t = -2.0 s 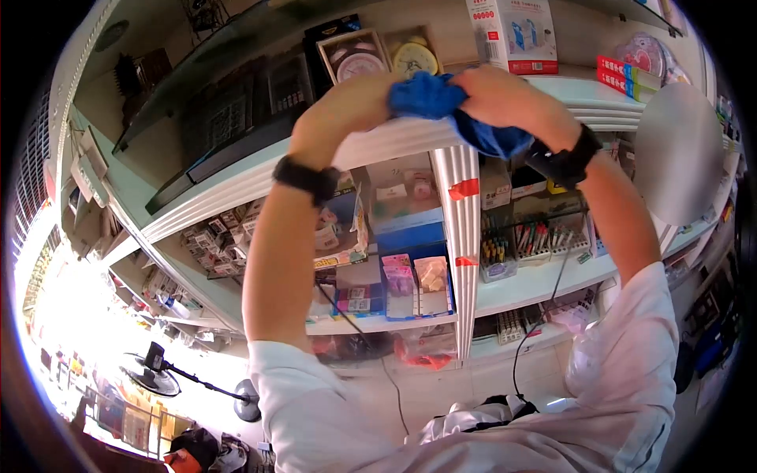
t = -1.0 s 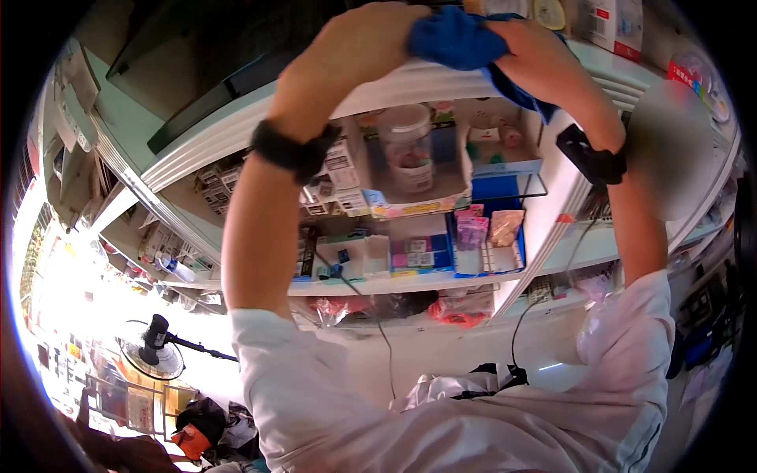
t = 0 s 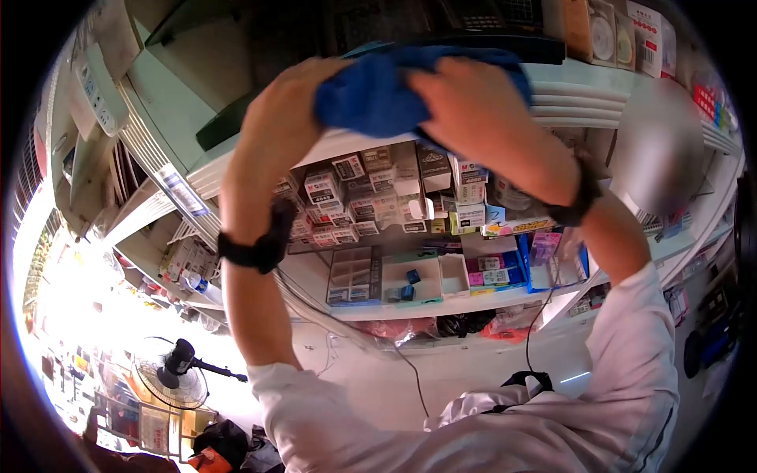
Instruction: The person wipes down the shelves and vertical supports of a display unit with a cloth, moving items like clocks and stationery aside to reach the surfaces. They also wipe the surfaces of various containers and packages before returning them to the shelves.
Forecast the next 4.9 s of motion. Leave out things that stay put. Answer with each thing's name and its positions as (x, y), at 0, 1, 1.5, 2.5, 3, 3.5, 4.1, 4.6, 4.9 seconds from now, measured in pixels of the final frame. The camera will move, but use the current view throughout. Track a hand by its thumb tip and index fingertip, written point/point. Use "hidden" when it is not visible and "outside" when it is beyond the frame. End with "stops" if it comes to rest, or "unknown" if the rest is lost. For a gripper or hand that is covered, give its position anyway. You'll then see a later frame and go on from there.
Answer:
blue cleaning cloth: (384, 95) (436, 131) (489, 86) (632, 77) (671, 99) (658, 90) (645, 85) (671, 98) (650, 87)
left hand: (333, 104)/(350, 62) (380, 150)/(395, 111) (418, 97)/(427, 52) (608, 74)/(604, 60) (653, 92)/(650, 83) (648, 81)/(646, 75) (629, 75)/(625, 67) (654, 86)/(650, 74) (630, 69)/(629, 60)
right hand: (423, 110)/(419, 89) (466, 139)/(445, 125) (510, 100)/(501, 69) (647, 71)/(630, 54) (682, 108)/(673, 99) (660, 81)/(648, 73) (656, 86)/(643, 76) (687, 109)/(676, 95) (669, 91)/(661, 86)

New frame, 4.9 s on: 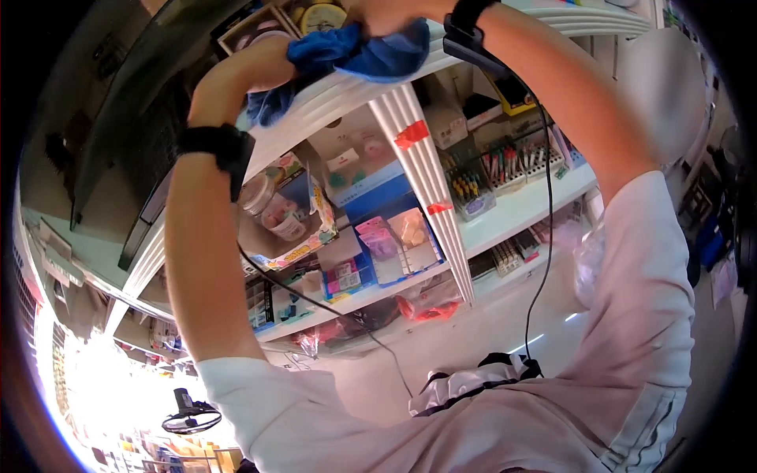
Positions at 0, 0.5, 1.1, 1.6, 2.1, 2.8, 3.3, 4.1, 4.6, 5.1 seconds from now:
blue cleaning cloth: (345, 53) (390, 41) (420, 33) (388, 32) (466, 7) (542, 2) (574, 20) outside outside outside
left hand: (299, 63)/(308, 47) (314, 63)/(320, 48) (360, 38)/(353, 36) (331, 41)/(344, 38) (440, 5)/(443, 4) (524, 1)/outside (565, 36)/(576, 14) outside outside outside
right hand: (368, 34)/(373, 32) (406, 19)/(397, 19) (454, 23)/(452, 22) (404, 22)/(394, 21) (482, 4)/(467, 3) (561, 12)/outside (589, 40)/(582, 26) outside outside outside

